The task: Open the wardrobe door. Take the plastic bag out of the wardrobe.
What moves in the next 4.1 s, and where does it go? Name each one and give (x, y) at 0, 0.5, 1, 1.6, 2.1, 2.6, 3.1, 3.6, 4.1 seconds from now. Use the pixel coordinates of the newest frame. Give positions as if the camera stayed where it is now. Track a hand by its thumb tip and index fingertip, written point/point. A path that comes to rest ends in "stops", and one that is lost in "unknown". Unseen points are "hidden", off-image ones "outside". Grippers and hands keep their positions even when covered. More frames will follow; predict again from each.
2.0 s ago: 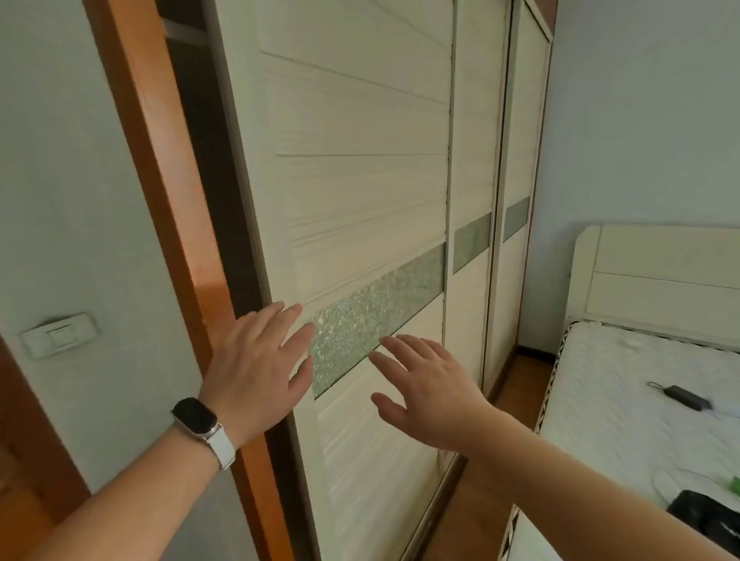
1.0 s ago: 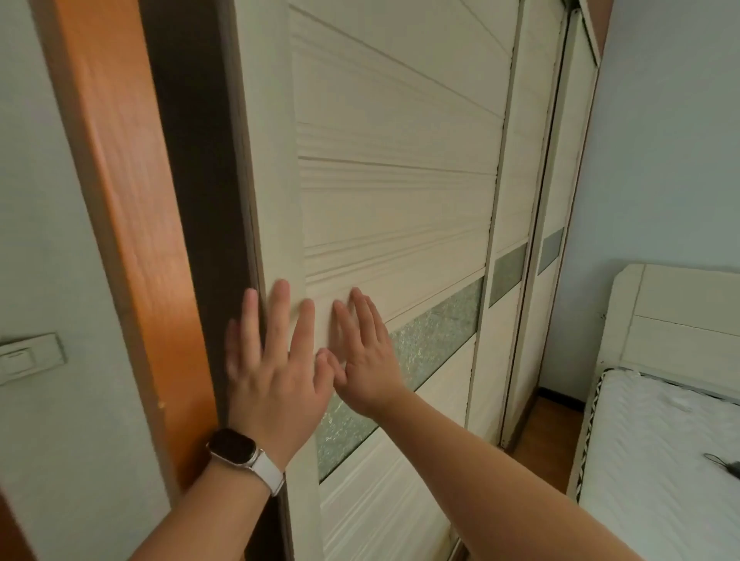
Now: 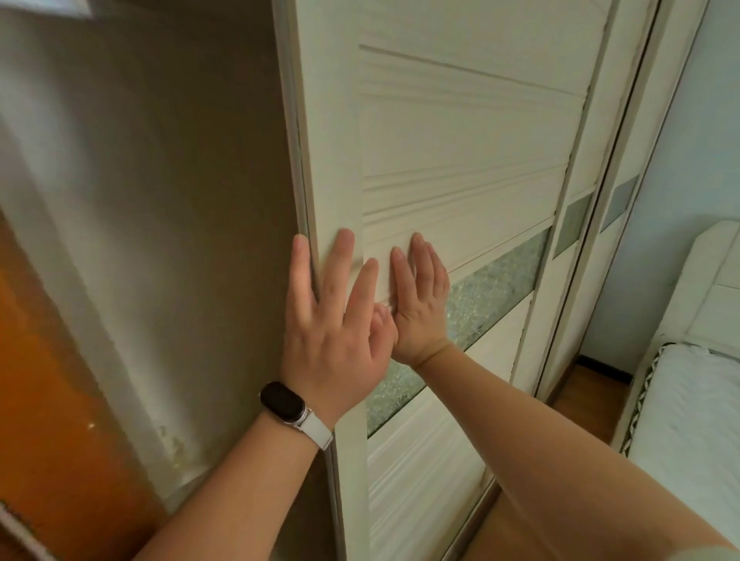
cream sliding wardrobe door with glittery stripe: (457, 202) (520, 187) (546, 176) (545, 179) (568, 169) (582, 165) (587, 171) (571, 199) (571, 199)
left hand: (371, 298)/(364, 257) (440, 265)/(442, 228) (484, 242)/(493, 204) (502, 235)/(507, 207) (525, 223)/(532, 199) (539, 216)/(545, 192) (532, 228)/(538, 204) (468, 314)/(465, 294) (375, 388)/(370, 373)
right hand: (379, 288)/(400, 236) (448, 255)/(468, 212) (491, 235)/(506, 202) (509, 228)/(518, 208) (531, 218)/(540, 196) (544, 212)/(552, 190) (542, 222)/(549, 204) (504, 302)/(502, 285) (417, 362)/(411, 348)

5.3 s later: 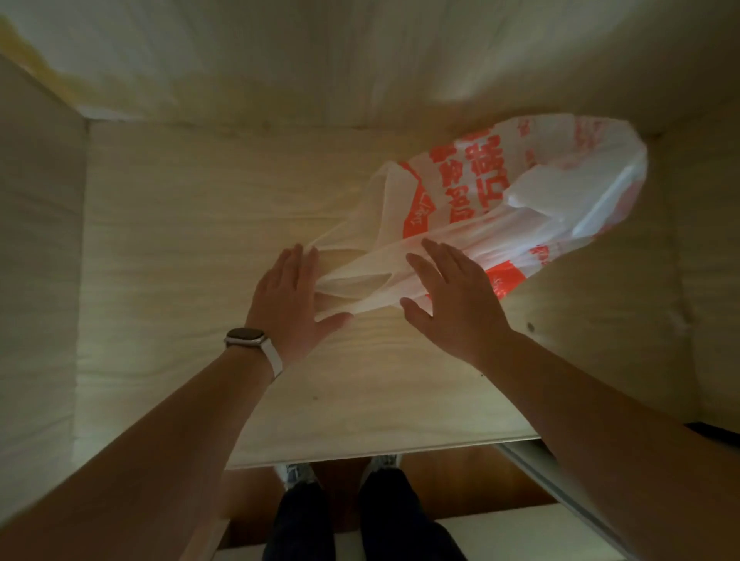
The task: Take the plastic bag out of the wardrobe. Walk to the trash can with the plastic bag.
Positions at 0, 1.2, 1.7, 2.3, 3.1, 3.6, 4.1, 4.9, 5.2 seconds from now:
white plastic bag with red print: (497, 202) (478, 244) (447, 250) hidden hidden hidden hidden hidden hidden
left hand: (347, 315)/(310, 250) (377, 285)/(367, 278) (277, 311)/(274, 258) unknown
right hand: (406, 299)/(415, 258) (387, 321)/(389, 297) (355, 355)/(373, 284) unknown

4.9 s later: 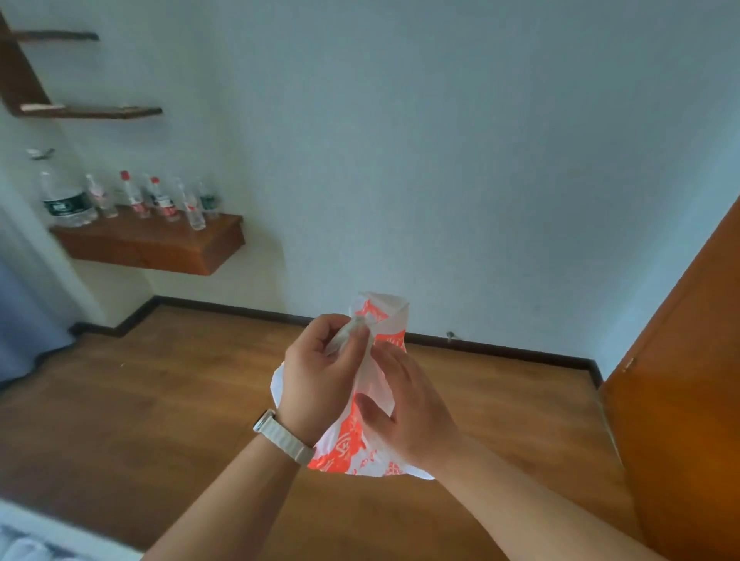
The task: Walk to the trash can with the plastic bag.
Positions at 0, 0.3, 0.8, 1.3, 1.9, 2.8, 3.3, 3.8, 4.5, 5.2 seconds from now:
white plastic bag with red print: (358, 393) (327, 339) (323, 262) (282, 257) (129, 230) outside outside outside outside outside
left hand: (361, 327)/(359, 330) (325, 286)/(323, 287) (315, 231)/(314, 229) (261, 225)/(260, 226) (108, 197)/(110, 197) outside outside outside outside outside
right hand: (355, 392)/(365, 344) (323, 341)/(324, 307) (320, 268)/(313, 255) (276, 259)/(268, 246) (135, 235)/(132, 218) outside outside outside outside outside

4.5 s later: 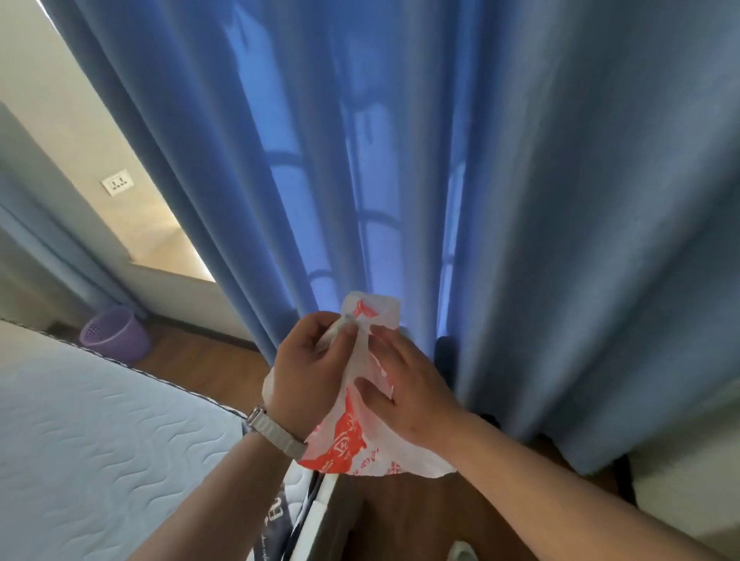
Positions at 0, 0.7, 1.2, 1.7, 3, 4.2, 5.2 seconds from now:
white plastic bag with red print: (353, 393) (305, 290) (198, 251) (138, 246) (18, 225) (3, 217) (49, 290)
left hand: (352, 323)/(349, 327) (280, 237)/(280, 243) (172, 209)/(174, 213) (94, 206)/(94, 208) outside outside (35, 281)/(34, 279)
right hand: (355, 377)/(360, 335) (296, 289)/(291, 266) (200, 259)/(194, 238) (135, 249)/(127, 237) (30, 227)/(19, 217) (11, 226)/(8, 223) (54, 293)/(56, 291)

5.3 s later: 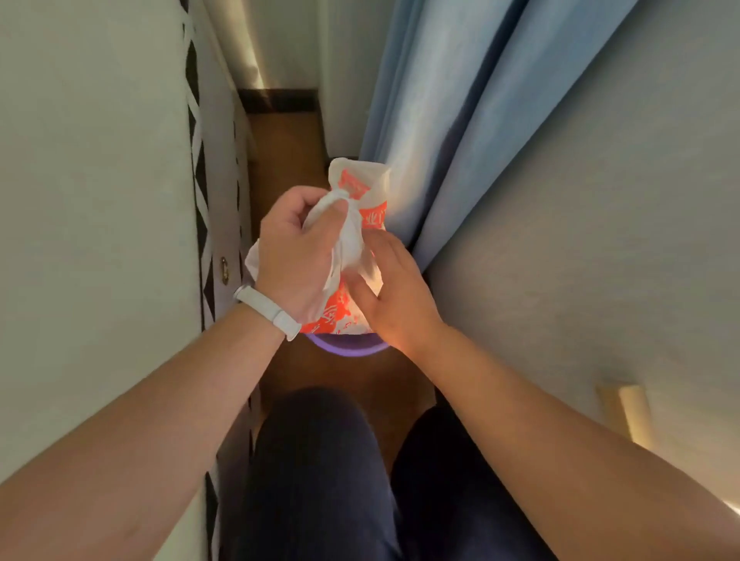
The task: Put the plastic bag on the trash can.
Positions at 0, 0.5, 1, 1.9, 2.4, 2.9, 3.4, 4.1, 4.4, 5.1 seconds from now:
white plastic bag with red print: (341, 260) (345, 304) (348, 306) (363, 304) (367, 309) (374, 301) (370, 298) (370, 310) (360, 297) (350, 275)
left hand: (340, 200)/(344, 200) (347, 252)/(349, 251) (347, 271)/(349, 273) (355, 279)/(362, 281) (353, 269)/(353, 263) (311, 261)/(313, 250) (356, 316)/(358, 299) (358, 308)/(329, 324) (357, 284)/(364, 281) (322, 261)/(323, 233)
right hand: (348, 267)/(359, 232) (364, 308)/(371, 278) (357, 331)/(362, 314) (402, 296)/(398, 298) (427, 307)/(425, 311) (448, 311)/(446, 320) (437, 309)/(430, 308) (432, 304)/(435, 292) (367, 287)/(364, 277) (389, 266)/(386, 240)

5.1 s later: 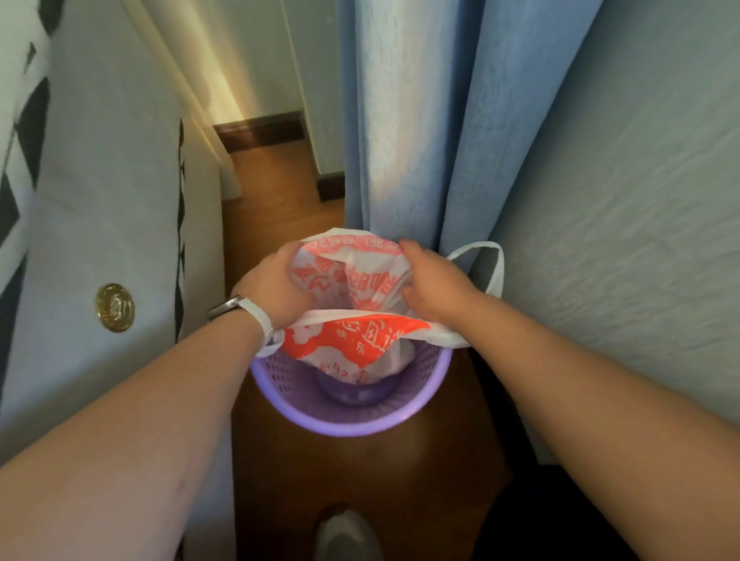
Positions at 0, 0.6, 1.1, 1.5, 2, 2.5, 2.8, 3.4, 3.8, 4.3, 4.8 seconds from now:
white plastic bag with red print: (353, 303) (349, 316) (347, 342) (350, 350) (360, 347) (360, 340) (352, 335) (353, 340) (349, 345) (348, 345) (347, 340)
left hand: (308, 287)/(306, 247) (327, 337)/(314, 278) (300, 398)/(293, 419) (286, 431)/(283, 436) (289, 404)/(276, 427) (303, 335)/(278, 279) (295, 300)/(286, 273) (318, 283)/(312, 255) (325, 269)/(320, 235) (305, 271)/(295, 256) (446, 388)/(432, 354)
right hand: (408, 282)/(398, 246) (408, 312)/(409, 286) (445, 396)/(445, 392) (447, 419)/(446, 431) (444, 421)/(449, 425) (412, 347)/(433, 282) (418, 334)/(440, 268) (393, 287)/(388, 248) (368, 272)/(356, 227) (383, 269)/(385, 247) (437, 338)/(435, 308)

